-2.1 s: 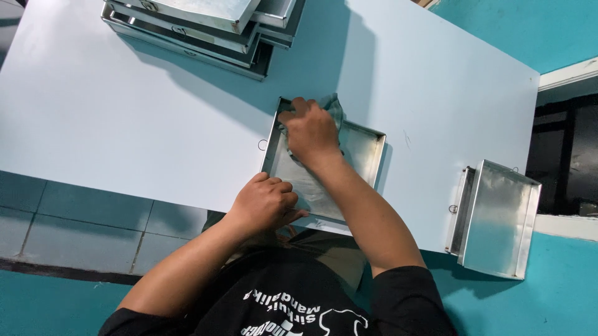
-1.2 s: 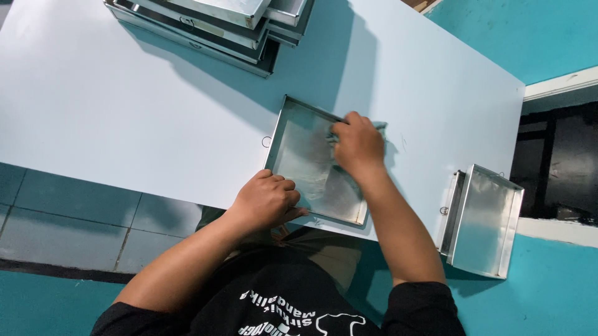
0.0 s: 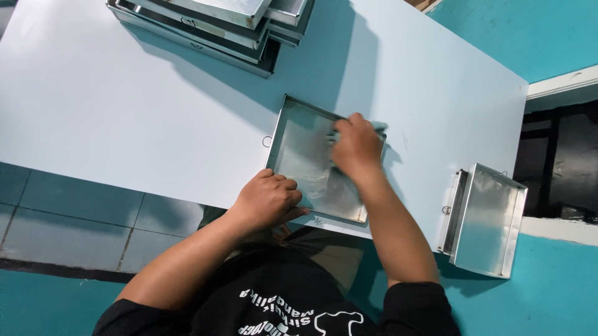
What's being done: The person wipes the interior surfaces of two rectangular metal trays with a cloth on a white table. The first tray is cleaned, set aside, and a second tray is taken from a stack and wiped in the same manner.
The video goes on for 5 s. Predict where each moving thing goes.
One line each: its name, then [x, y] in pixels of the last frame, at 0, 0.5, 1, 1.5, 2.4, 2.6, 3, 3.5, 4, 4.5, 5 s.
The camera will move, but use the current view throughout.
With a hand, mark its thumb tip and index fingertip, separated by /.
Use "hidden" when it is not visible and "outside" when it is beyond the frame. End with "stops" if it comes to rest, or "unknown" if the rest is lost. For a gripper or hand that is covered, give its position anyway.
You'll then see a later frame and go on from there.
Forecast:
light green cloth: [349, 138] [327, 125] [353, 157] [348, 180] [346, 179] [337, 188] [350, 172] [333, 181] [347, 181] [332, 187] [350, 180]
right hand: [338, 143]/[337, 132] [310, 126]/[311, 125] [359, 147]/[361, 134] [339, 183]/[339, 169] [342, 179]/[340, 168] [336, 198]/[331, 189] [351, 160]/[349, 151] [322, 188]/[323, 182] [339, 171]/[339, 167] [327, 202]/[325, 199] [343, 163]/[342, 160]

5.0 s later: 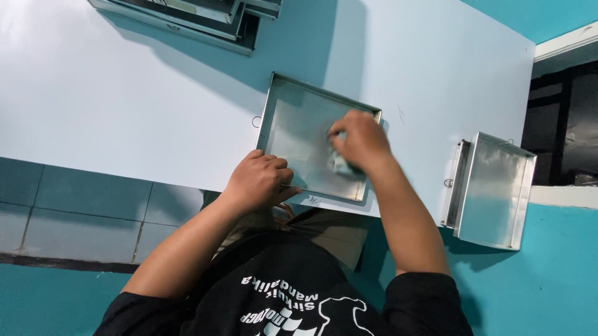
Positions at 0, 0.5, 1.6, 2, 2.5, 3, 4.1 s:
light green cloth: [344, 157] [333, 162] [325, 164] [342, 157] [332, 169] [336, 149] [342, 134]
right hand: [335, 140]/[334, 137] [324, 159]/[322, 155] [319, 170]/[317, 167] [342, 135]/[342, 131] [327, 155]/[328, 149] [342, 142]/[340, 128] [350, 130]/[347, 117]

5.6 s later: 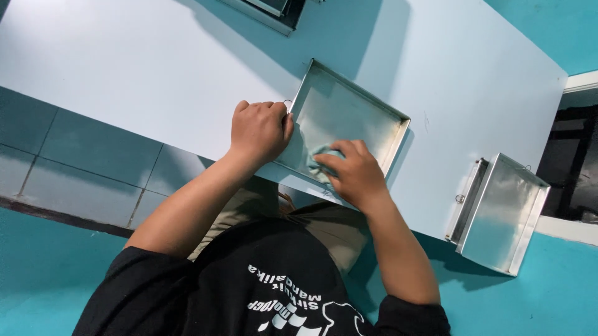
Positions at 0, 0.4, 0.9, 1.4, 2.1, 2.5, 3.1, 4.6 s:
light green cloth: [323, 163] [300, 149] [357, 176] [302, 150] [343, 172] [339, 169] [333, 150] [341, 142]
right hand: [326, 171]/[319, 159] [302, 160]/[292, 150] [363, 180]/[352, 171] [297, 155]/[292, 154] [350, 182]/[339, 182] [339, 170]/[333, 167] [337, 144]/[332, 133] [344, 135]/[348, 119]

